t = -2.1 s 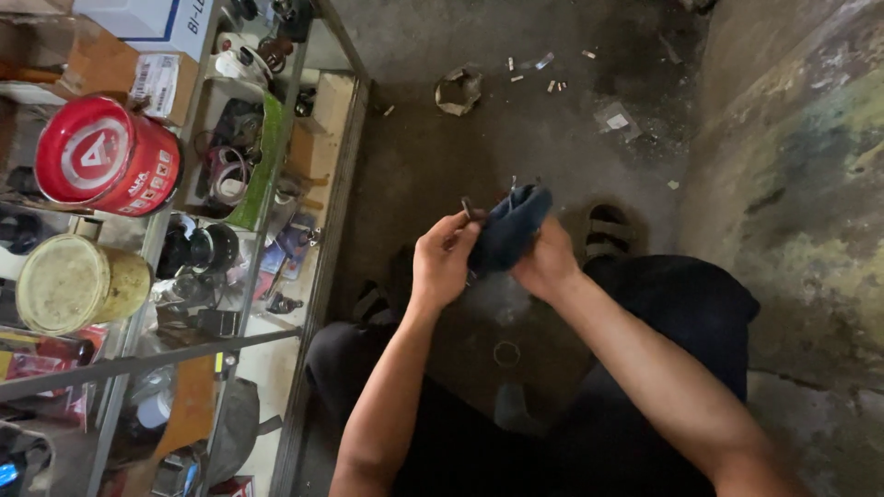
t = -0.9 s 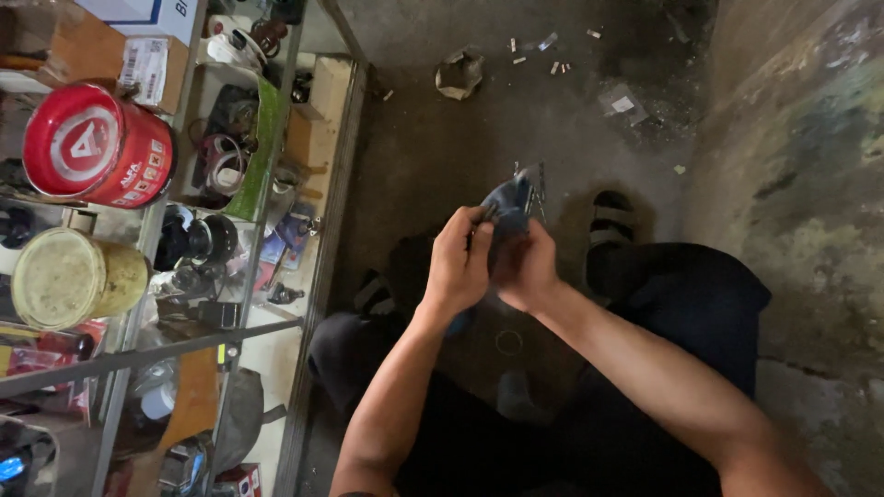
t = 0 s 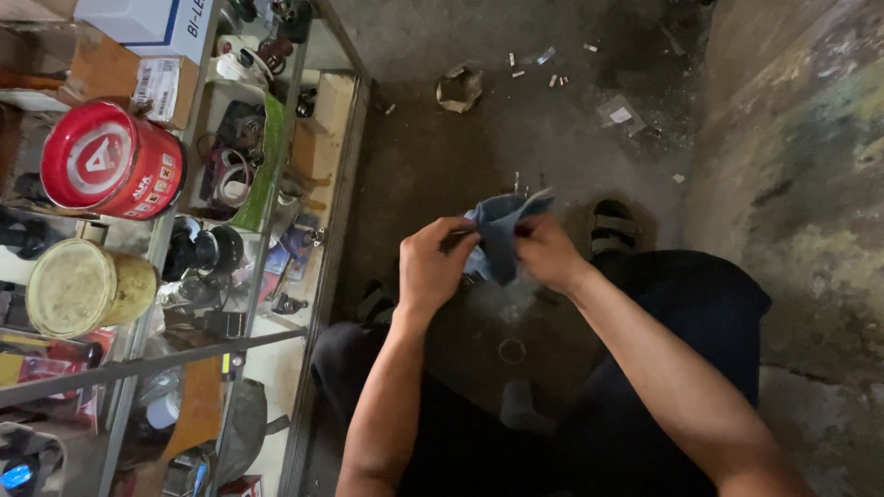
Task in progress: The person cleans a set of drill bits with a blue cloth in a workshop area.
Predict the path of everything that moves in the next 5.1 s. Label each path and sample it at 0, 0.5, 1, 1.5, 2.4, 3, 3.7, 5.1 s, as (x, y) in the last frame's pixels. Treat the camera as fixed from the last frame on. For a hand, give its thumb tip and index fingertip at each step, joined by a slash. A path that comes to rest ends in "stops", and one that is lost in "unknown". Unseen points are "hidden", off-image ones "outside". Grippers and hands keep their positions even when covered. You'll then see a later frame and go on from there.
blue cloth: (500, 232) (499, 253) (508, 244) (501, 249) (516, 221) (512, 219) (505, 228) (512, 228)
metal drill bit: (460, 235) (455, 231) (456, 237) (457, 242) (469, 205) (481, 236) (477, 217) (506, 242)
left hand: (479, 237)/(471, 223) (468, 233)/(463, 220) (452, 232)/(444, 242) (459, 241)/(450, 258) (448, 210)/(460, 232) (477, 231)/(495, 257) (470, 229)/(490, 248) (505, 246)/(503, 264)
right hand: (501, 235)/(493, 234) (506, 237)/(491, 236) (507, 231)/(502, 237) (489, 232)/(486, 237) (511, 201)/(504, 204) (515, 214)/(513, 211) (502, 223)/(497, 233) (521, 217)/(515, 222)

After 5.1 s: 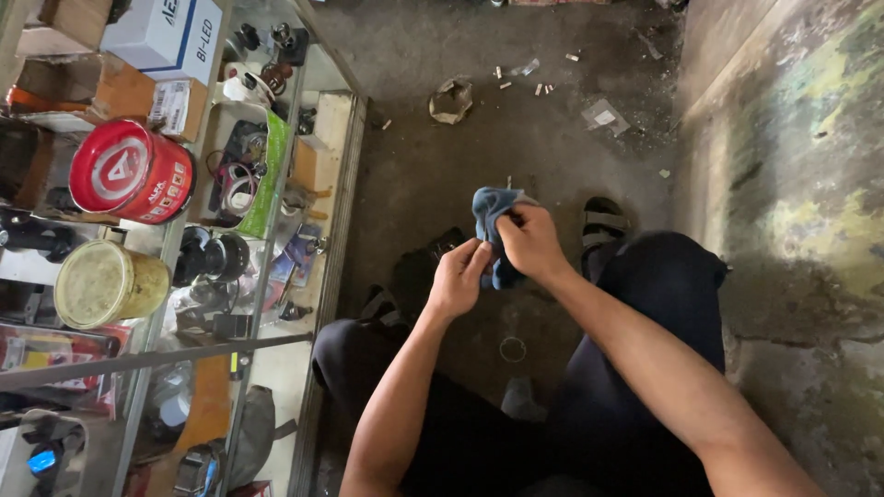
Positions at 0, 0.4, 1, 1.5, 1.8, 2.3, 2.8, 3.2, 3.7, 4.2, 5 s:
blue cloth: (493, 228) (508, 224) (488, 245) (504, 226) (494, 235) (496, 230) (501, 231) (498, 245) (481, 271) (483, 250) (500, 231)
metal drill bit: (489, 242) (493, 236) (469, 225) (480, 233) (474, 239) (474, 235) (480, 231) (463, 236) (448, 231) (467, 220) (463, 236)
left hand: (487, 245)/(489, 263) (491, 247)/(490, 267) (475, 240)/(481, 259) (477, 246)/(482, 270) (473, 245)/(477, 266) (469, 241)/(473, 266) (468, 240)/(474, 267) (453, 231)/(460, 252) (450, 234)/(449, 236) (467, 243)/(466, 229) (447, 233)/(454, 225)
right hand: (500, 216)/(496, 222) (525, 198)/(503, 205) (483, 229)/(478, 232) (514, 203)/(501, 211) (494, 221)/(488, 227) (501, 221)/(494, 214) (499, 212)/(495, 218) (502, 221)/(495, 223) (475, 252)/(468, 247) (484, 238)/(474, 227) (510, 213)/(501, 212)

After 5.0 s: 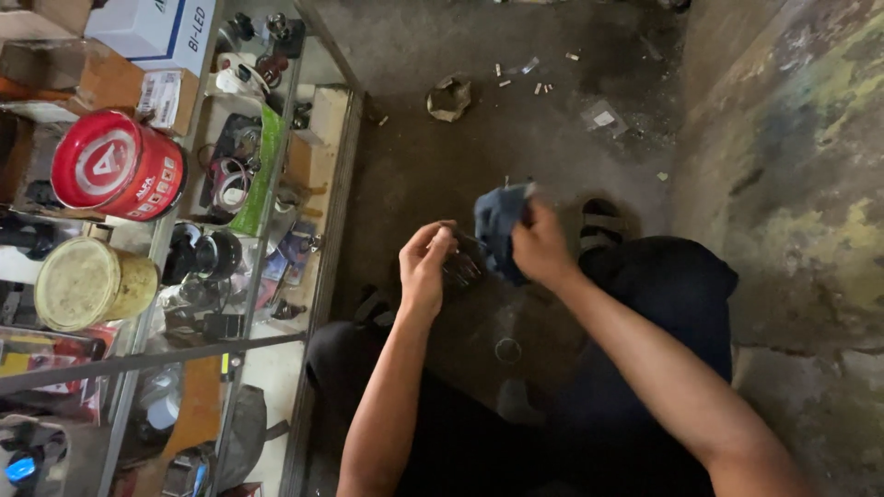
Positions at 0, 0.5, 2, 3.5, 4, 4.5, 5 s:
blue cloth: (499, 231) (484, 281) (474, 267) (476, 260) (465, 264) (484, 237) (484, 266)
metal drill bit: (461, 235) (446, 251) (449, 234) (426, 232) (437, 215) (455, 235) (450, 233)
left hand: (446, 231)/(452, 223) (459, 244)/(463, 238) (454, 235)/(458, 226) (418, 223)/(419, 211) (437, 227)/(440, 213) (443, 237)/(445, 229) (447, 237)/(452, 231)
right hand: (509, 213)/(500, 212) (489, 246)/(478, 255) (479, 248)/(476, 258) (471, 238)/(471, 247) (459, 243)/(453, 251) (478, 223)/(471, 223) (470, 242)/(463, 233)

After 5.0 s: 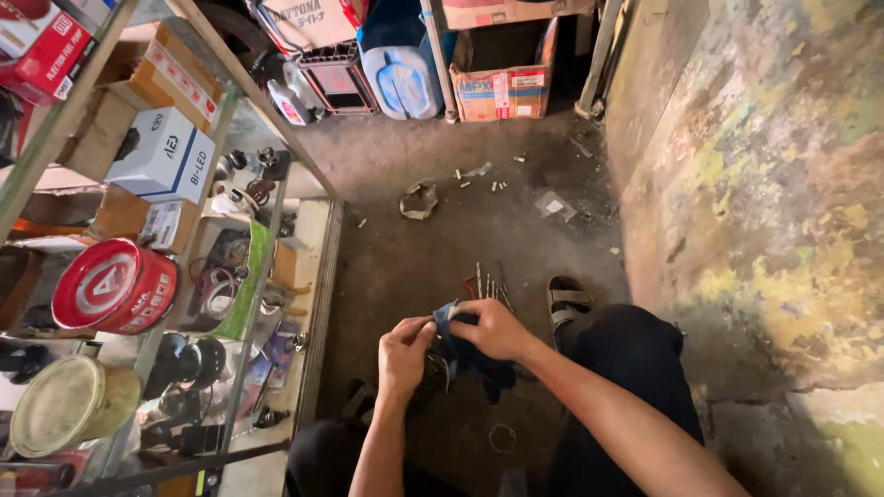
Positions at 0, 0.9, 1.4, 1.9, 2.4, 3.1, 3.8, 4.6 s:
blue cloth: (467, 348) (454, 323) (458, 330) (452, 323) (461, 323) (464, 312) (458, 329) (486, 314)
metal drill bit: (432, 320) (437, 327) (435, 324) (435, 323) (433, 325) (442, 329) (443, 339) (456, 331)
left hand: (430, 325)/(434, 318) (433, 328)/(434, 324) (430, 329)/(426, 319) (426, 326)/(423, 323) (421, 331)/(431, 335) (439, 336)/(445, 343) (446, 343)/(444, 343) (446, 343)/(441, 337)
right hand: (450, 327)/(443, 319) (455, 329)/(454, 320) (451, 329)/(450, 320) (456, 329)/(456, 317) (461, 315)/(454, 307) (457, 311)/(460, 300) (457, 332)/(459, 319) (479, 302)/(480, 293)

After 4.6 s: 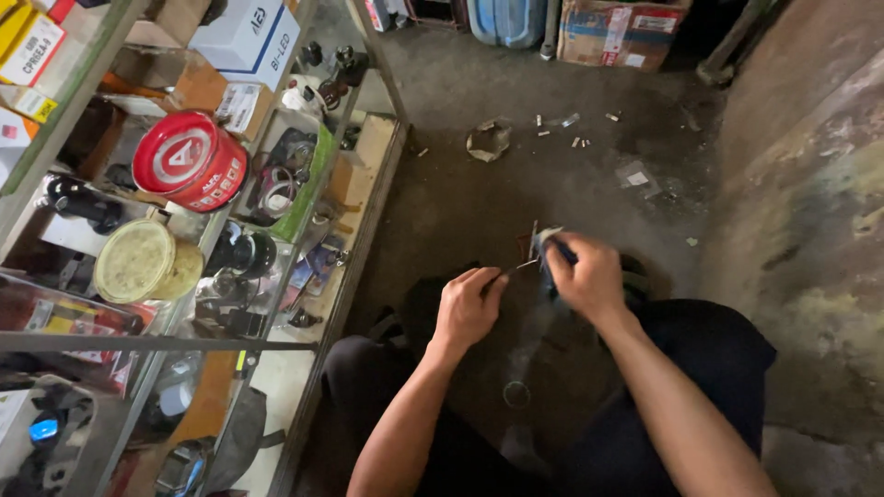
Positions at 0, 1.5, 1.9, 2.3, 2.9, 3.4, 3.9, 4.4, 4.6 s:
blue cloth: (552, 260) (504, 300) (537, 298) (512, 293) (500, 293) (512, 310) (507, 280) (529, 258) (510, 273)
metal drill bit: (517, 268) (481, 278) (487, 280) (487, 273) (484, 263) (479, 264) (472, 250) (500, 282) (504, 268)
left hand: (504, 276)/(499, 270) (481, 284)/(486, 272) (480, 282)/(485, 272) (482, 278)/(489, 266) (483, 268)/(482, 248) (467, 261)/(464, 236) (480, 258)/(492, 254) (506, 287)/(494, 271) (503, 284)/(491, 269)
right hand: (549, 245)/(552, 237) (527, 284)/(508, 283) (538, 267)/(529, 275) (520, 268)/(505, 276) (504, 283)/(494, 291) (504, 285)/(495, 295) (515, 272)/(511, 279) (559, 243)/(539, 243) (522, 266)/(515, 263)

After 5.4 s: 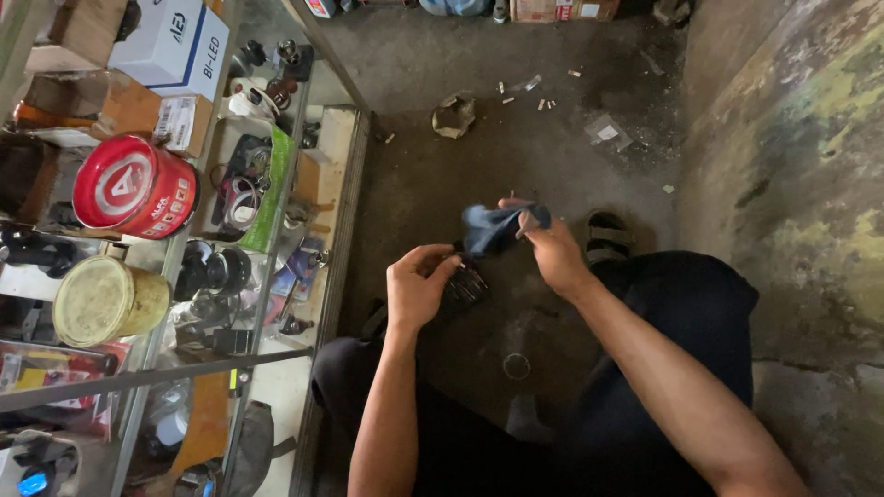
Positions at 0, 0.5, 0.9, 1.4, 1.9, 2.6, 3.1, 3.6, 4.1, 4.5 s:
blue cloth: (497, 226) (478, 292) (488, 271) (490, 300) (477, 280) (479, 281) (477, 286) (495, 284) (475, 273) (493, 301)
metal drill bit: (459, 255) (465, 254) (465, 254) (469, 262) (460, 260) (464, 264) (455, 269) (424, 260) (454, 266) (445, 269)
left hand: (455, 259)/(449, 247) (464, 264)/(461, 246) (467, 265)/(464, 244) (468, 270)/(467, 250) (457, 264)/(457, 255) (457, 254)/(455, 263) (447, 253)/(448, 274) (400, 245)/(408, 269) (458, 266)/(452, 268) (433, 261)/(432, 261)
right hand: (523, 215)/(500, 211) (488, 265)/(475, 255) (505, 241)/(482, 248) (482, 265)/(475, 268) (478, 273)/(471, 263) (480, 277)/(481, 269) (474, 285)/(473, 271) (495, 260)/(489, 251) (478, 271)/(467, 266) (484, 266)/(473, 264)

